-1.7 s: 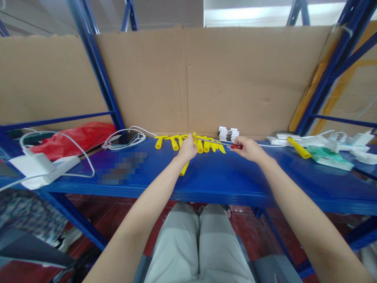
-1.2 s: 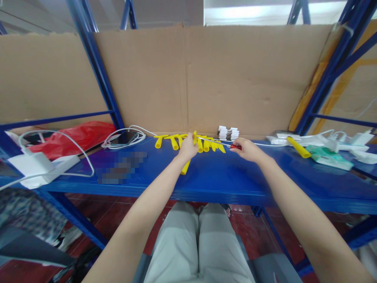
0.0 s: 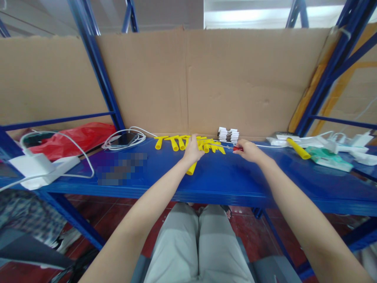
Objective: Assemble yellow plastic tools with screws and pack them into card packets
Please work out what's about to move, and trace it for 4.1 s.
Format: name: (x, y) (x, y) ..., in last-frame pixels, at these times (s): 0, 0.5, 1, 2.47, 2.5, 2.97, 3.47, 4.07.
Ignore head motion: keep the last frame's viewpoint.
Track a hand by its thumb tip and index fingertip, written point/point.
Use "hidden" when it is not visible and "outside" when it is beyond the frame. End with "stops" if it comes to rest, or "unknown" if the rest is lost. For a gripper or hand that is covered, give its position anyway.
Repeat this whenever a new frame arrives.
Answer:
red-handled screwdriver: (230, 148) (230, 149) (229, 153) (224, 153) stops
right hand: (234, 150)/(236, 150) (233, 151)/(235, 151) (232, 155)/(234, 154) (231, 154)/(226, 150) (231, 154)/(226, 150) (231, 150)/(228, 146) unknown

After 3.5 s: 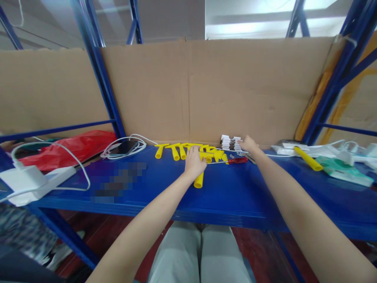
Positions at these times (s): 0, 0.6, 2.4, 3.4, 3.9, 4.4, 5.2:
yellow plastic scraper: (200, 173) (201, 176) (200, 168) (198, 157) (189, 148) (204, 158) (214, 159)
black and white card packet: hidden (235, 139) hidden (226, 137) (215, 145) (203, 152) (208, 148)
left hand: (202, 157)/(202, 148) (203, 159)/(204, 149) (196, 149)/(199, 147) (201, 153)/(198, 158) (192, 143)/(192, 148) (194, 143)/(197, 146) (203, 151)/(205, 148)

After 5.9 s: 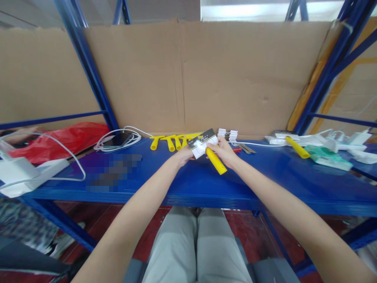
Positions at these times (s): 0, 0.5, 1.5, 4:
black and white card packet: (203, 143) (204, 145) (202, 142) (283, 133)
left hand: (205, 147)/(204, 148) (190, 137)/(189, 139) (195, 142)/(190, 139) (205, 157)/(206, 155)
right hand: (204, 143)/(212, 140) (205, 145)/(209, 142) (206, 147)/(210, 136) (274, 141)/(278, 139)

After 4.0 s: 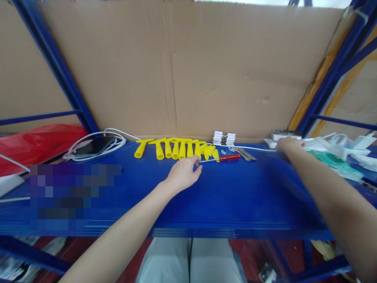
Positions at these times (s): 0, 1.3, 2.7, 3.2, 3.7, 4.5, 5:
yellow plastic scraper: (141, 149) (141, 149) (141, 147) (141, 145) (148, 137) (165, 118) (162, 116)
left hand: (199, 166)/(201, 163) (182, 156)/(184, 156) (140, 155)/(142, 152) (143, 148)/(139, 147) unknown
right hand: (275, 145)/(278, 143) (228, 162)/(223, 160) (232, 152)/(229, 150) (232, 152)/(229, 150) (232, 152)/(229, 151) (233, 154)/(229, 153) (231, 157)/(227, 158)

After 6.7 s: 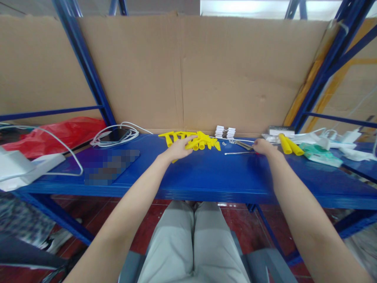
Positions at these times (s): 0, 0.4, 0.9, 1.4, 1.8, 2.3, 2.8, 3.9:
yellow plastic scraper: (191, 144) (193, 145) (197, 151) stops
left hand: (191, 150)/(196, 136) (187, 153)/(200, 138) (196, 156)/(203, 148) stops
right hand: (252, 145)/(252, 145) (247, 143)/(251, 144) (245, 144)/(248, 145) (247, 144)/(247, 145) (245, 144)/(246, 147) (242, 146)/(246, 148) (243, 144)/(246, 148) (246, 140)/(248, 143)

